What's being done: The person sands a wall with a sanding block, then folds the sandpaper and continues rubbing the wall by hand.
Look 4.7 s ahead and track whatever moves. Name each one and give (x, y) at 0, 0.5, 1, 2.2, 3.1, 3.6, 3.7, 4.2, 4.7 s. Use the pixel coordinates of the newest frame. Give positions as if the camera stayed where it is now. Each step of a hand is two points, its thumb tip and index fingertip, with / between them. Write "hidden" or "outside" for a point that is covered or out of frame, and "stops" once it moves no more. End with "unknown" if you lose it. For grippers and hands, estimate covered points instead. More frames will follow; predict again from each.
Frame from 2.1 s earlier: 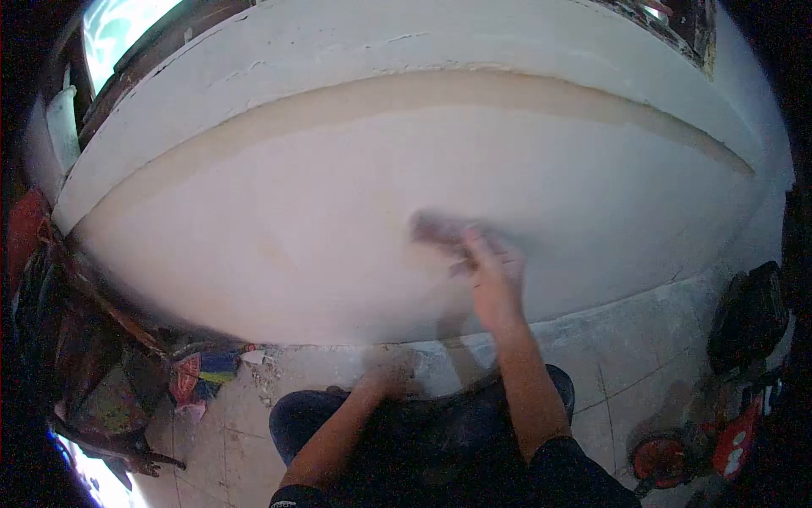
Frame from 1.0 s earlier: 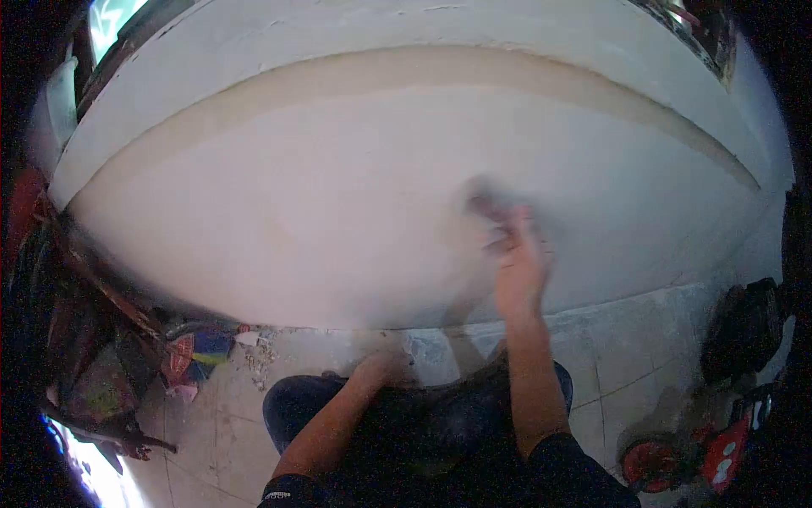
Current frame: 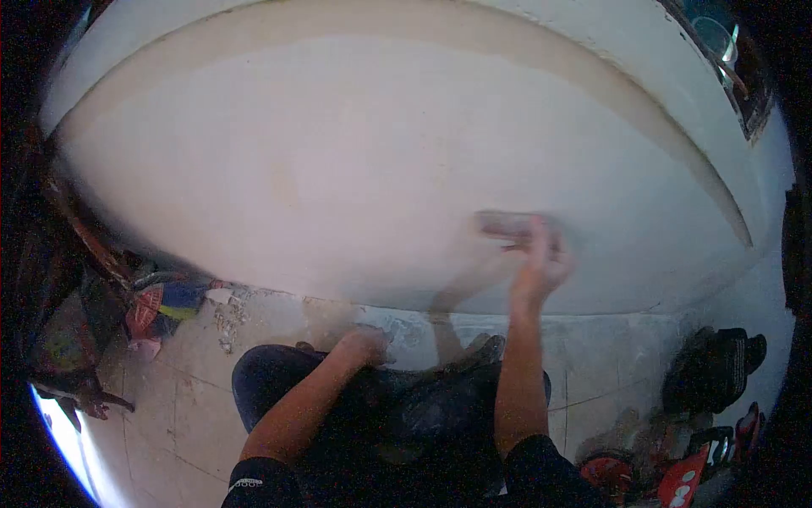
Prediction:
folded brown sandpaper: (515, 227) (472, 238) (458, 240) (569, 229) (496, 225) (483, 227) (549, 220) (555, 221) (558, 207)
right hand: (538, 221)/(530, 220) (498, 225)/(495, 224) (473, 227)/(470, 228) (592, 218)/(579, 221) (521, 219)/(515, 224) (505, 223)/(497, 228) (574, 214)/(559, 218) (567, 213)/(556, 213) (584, 200)/(569, 202)

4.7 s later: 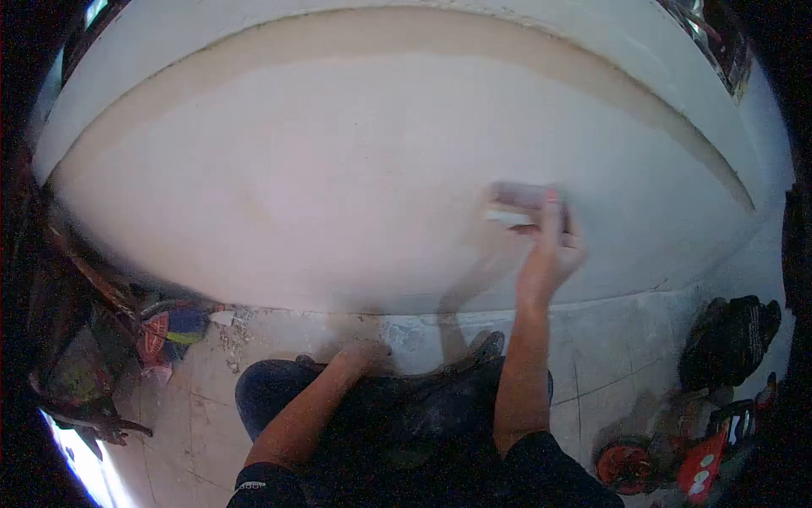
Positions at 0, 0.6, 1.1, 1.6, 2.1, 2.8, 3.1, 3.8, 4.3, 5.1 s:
folded brown sandpaper: (525, 203) (548, 209) (543, 209) (556, 205) (547, 204) (447, 234) (516, 219) (442, 231) (457, 233) (493, 229)
right hand: (552, 193)/(538, 197) (581, 201)/(562, 199) (567, 200)/(556, 200) (582, 197)/(576, 194) (553, 186)/(547, 192) (464, 222)/(463, 221) (523, 207)/(513, 212) (458, 225)/(454, 232) (469, 220)/(466, 222) (511, 219)/(504, 224)

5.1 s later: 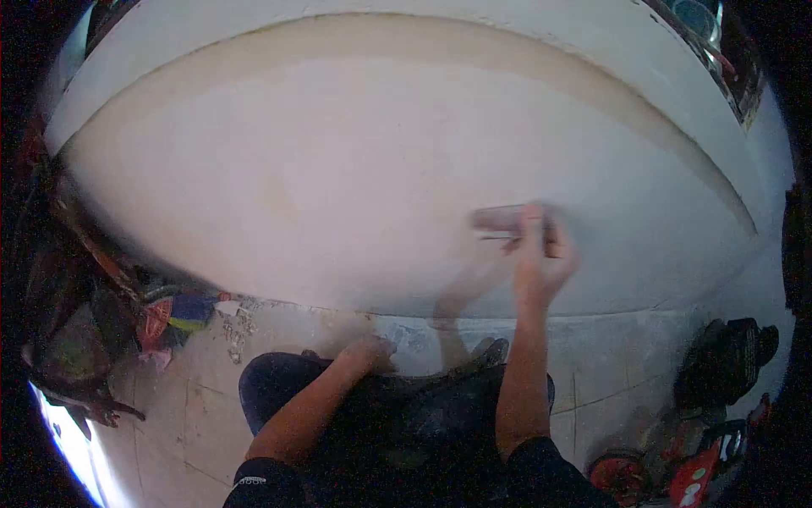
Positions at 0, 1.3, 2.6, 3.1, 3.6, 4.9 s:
folded brown sandpaper: (511, 220) (469, 220) (553, 201) (551, 201) (527, 202) (512, 216)
left hand: (395, 371)/(390, 353) (401, 363)/(397, 353) (395, 369)/(387, 354) (395, 371)/(387, 355) (398, 367)/(389, 352) (566, 501)/(576, 486)
right hand: (529, 210)/(521, 216) (486, 215)/(484, 218) (566, 203)/(558, 202) (559, 199)/(558, 199) (535, 203)/(532, 206) (521, 216)/(527, 205)

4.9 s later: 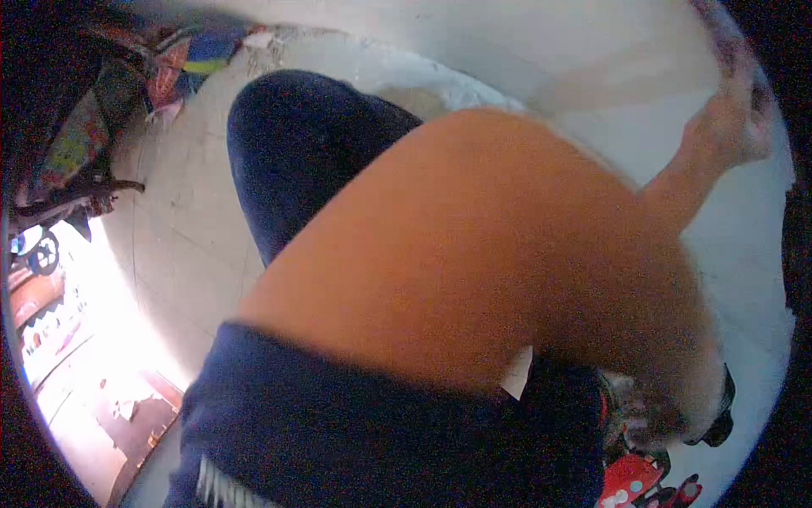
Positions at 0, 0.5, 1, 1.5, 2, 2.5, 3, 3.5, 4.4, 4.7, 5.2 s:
left hand: (595, 484)/(612, 464) outside unknown

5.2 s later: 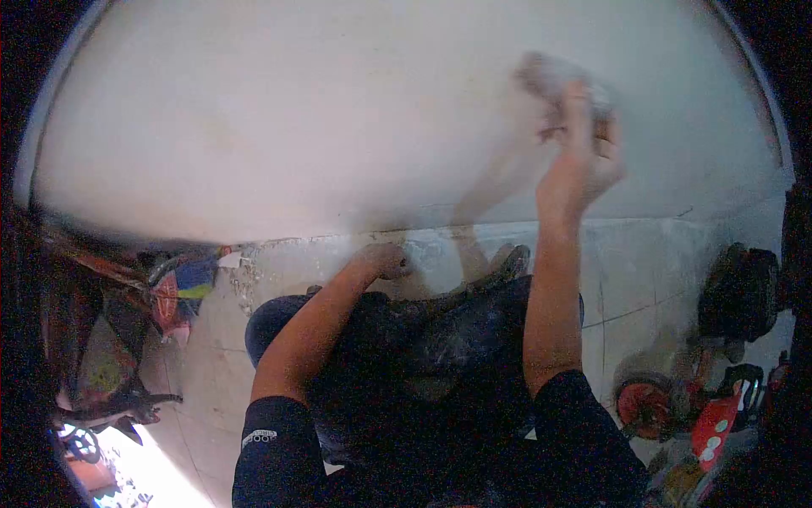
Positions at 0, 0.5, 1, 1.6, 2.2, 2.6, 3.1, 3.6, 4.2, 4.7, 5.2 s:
folded brown sandpaper: (565, 88) (594, 90) (587, 94) (454, 104) (564, 90) (500, 93) (511, 100) (516, 104) (599, 96) (609, 98) (578, 98)
right hand: (565, 85)/(566, 88) (599, 88)/(596, 88) (590, 89)/(588, 91) (482, 99)/(486, 98) (560, 85)/(558, 85) (495, 97)/(498, 97) (517, 98)/(520, 96) (511, 100)/(512, 100) (614, 93)/(606, 97) (622, 93)/(611, 95) (587, 93)/(580, 93)

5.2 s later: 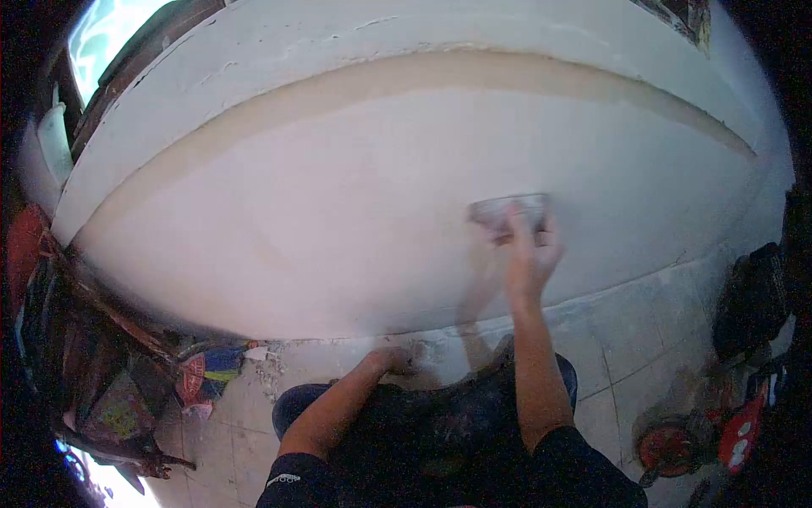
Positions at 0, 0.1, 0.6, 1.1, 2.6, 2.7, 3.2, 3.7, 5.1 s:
folded brown sandpaper: (509, 212) (456, 227) (449, 226) (438, 229) (425, 240) (458, 225) (455, 225) (445, 230) (444, 231)
left hand: (418, 365)/(422, 349) (420, 367)/(424, 352) (409, 370)/(410, 364) (413, 373)/(409, 366) (415, 367)/(415, 364) (405, 368)/(410, 364) (412, 374)/(405, 366) (399, 357)/(406, 357) (415, 377)/(414, 364)
right hand: (514, 207)/(511, 206) (460, 227)/(460, 223) (464, 224)/(462, 224) (446, 231)/(446, 227) (432, 241)/(435, 246) (446, 231)/(450, 235) (453, 223)/(453, 228) (443, 232)/(443, 233) (451, 237)/(446, 235)

